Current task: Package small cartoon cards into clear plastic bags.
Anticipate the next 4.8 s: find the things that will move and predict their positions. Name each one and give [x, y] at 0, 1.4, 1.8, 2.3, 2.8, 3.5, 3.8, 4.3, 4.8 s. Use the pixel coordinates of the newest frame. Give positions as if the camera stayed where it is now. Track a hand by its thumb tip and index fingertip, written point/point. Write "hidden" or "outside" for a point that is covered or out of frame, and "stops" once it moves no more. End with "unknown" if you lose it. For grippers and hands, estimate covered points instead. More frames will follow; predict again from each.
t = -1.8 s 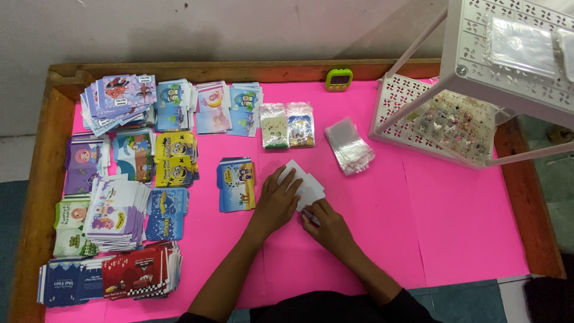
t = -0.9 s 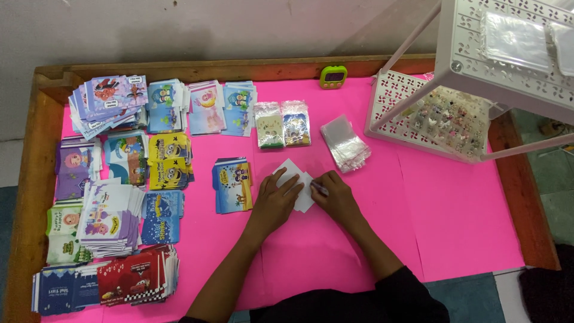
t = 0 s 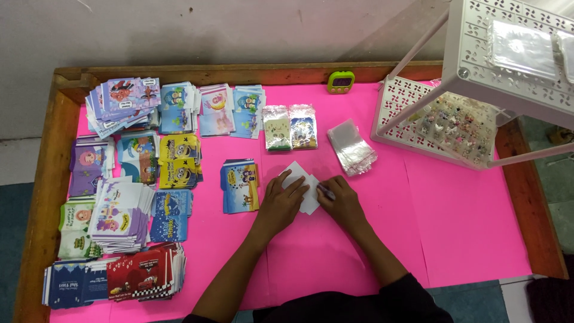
small glue stick: [326, 191] [318, 184] [319, 183] [327, 200] [329, 202] [323, 189] [318, 184] [318, 184] [318, 218]
right hand: [317, 191]/[321, 186] [309, 184]/[314, 179] [310, 183]/[314, 178] [320, 200]/[324, 195] [319, 201]/[324, 196] [314, 189]/[320, 184] [310, 183]/[314, 179] [310, 182]/[313, 179] [308, 216]/[312, 212]

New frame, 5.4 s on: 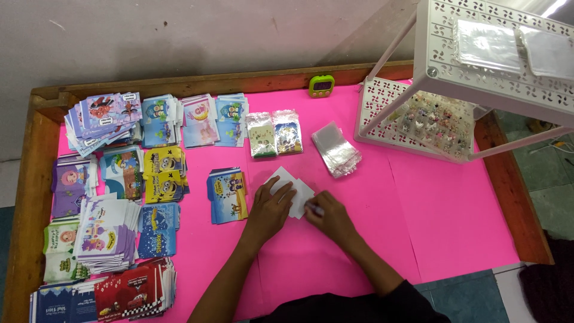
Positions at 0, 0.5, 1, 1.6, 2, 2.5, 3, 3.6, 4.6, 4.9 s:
small glue stick: [315, 209] [309, 192] [308, 191] [313, 213] [303, 225] [303, 187] [302, 183] [302, 226] [307, 187] [311, 191]
right hand: [306, 208]/[310, 204] [301, 192]/[306, 189] [300, 190]/[305, 187] [303, 213]/[307, 207] [293, 224]/[298, 220] [297, 186]/[301, 183] [293, 182]/[298, 179] [295, 227]/[297, 222] [300, 187]/[306, 184] [303, 192]/[310, 188]

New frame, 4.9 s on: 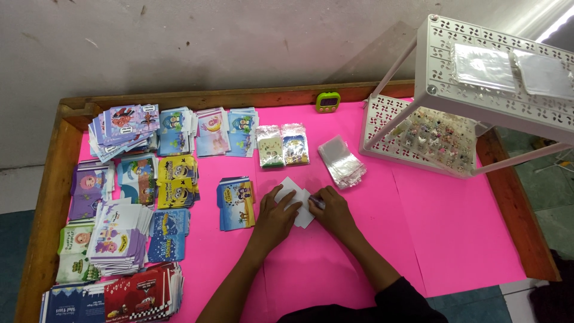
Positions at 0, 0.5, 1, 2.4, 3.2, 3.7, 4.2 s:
small glue stick: [317, 202] [320, 207] [316, 226] [308, 194] [336, 214] [380, 193] [372, 191]
left hand: [295, 211]/[300, 204] [296, 211]/[300, 204] [296, 212]/[300, 204] [296, 212]/[300, 204] [292, 216]/[306, 207] [308, 242]/[305, 211] [305, 233]/[307, 214]
right hand: [308, 203]/[315, 199] [311, 207]/[317, 202] [307, 228]/[311, 221] [299, 195]/[307, 191] [328, 213]/[332, 203] [366, 192]/[379, 187] [371, 200]/[402, 196]

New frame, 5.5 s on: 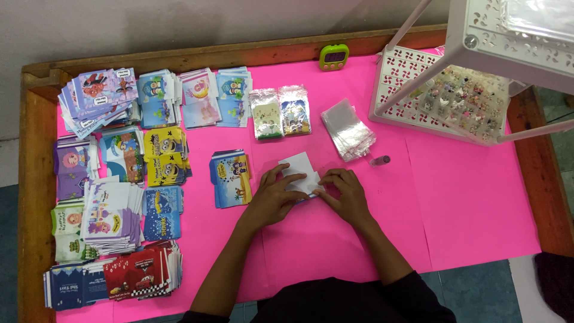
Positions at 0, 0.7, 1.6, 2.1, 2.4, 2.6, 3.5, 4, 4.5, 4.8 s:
left hand: [298, 200]/[307, 197] [299, 201]/[306, 198] [299, 202]/[307, 198] [296, 202]/[306, 197] [291, 202]/[306, 196] [290, 203]/[305, 191] [290, 202]/[303, 187] [291, 202]/[303, 180] stops
right hand: [317, 190]/[321, 184] [316, 191]/[322, 180] [316, 191]/[321, 180] [329, 182]/[330, 174] [313, 198]/[320, 206] [303, 204]/[312, 213] [329, 193]/[336, 200] [300, 202]/[308, 209] [325, 193]/[331, 201] [304, 198]/[314, 204]

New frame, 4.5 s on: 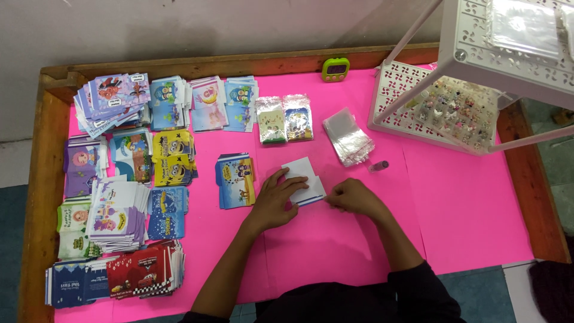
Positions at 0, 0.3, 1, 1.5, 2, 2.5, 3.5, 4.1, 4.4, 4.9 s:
cartoon card envelope with white inside: [303, 182] [301, 181] [304, 191] stops
left hand: [295, 209]/[307, 188] [295, 208]/[307, 186] [306, 194]/[304, 187] [311, 189]/[313, 178] [309, 191]/[312, 182] [304, 195]/[309, 184] stops
right hand: [327, 200]/[333, 208] [307, 205]/[316, 212] [319, 190]/[324, 172] [318, 193]/[317, 178] [330, 191]/[321, 183] [328, 195]/[315, 182] [304, 181]/[313, 188] [317, 182]/[323, 188] [322, 182]/[328, 189] [319, 178]/[323, 185]

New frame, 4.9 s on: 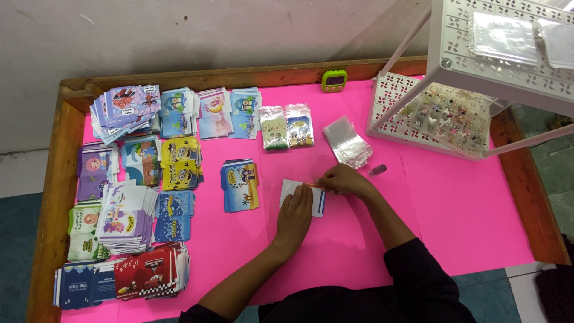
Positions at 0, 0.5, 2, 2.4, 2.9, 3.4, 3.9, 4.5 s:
cartoon card envelope with white inside: [302, 198] [303, 199] [303, 198] [302, 178] [325, 175] [319, 171] [320, 173] [308, 176]
left hand: [307, 202]/[309, 191] [307, 200]/[309, 193] [306, 204]/[309, 188] [322, 203]/[325, 191] [310, 192]/[305, 191] [306, 190]/[306, 197] [308, 191]/[304, 187] [304, 187]/[300, 177]
right hand: [319, 183]/[324, 190] [313, 186]/[318, 193] [326, 192]/[324, 187] [321, 180]/[322, 167] [307, 191]/[310, 189] [322, 181]/[317, 194] [319, 181]/[313, 192] [330, 181]/[312, 174]

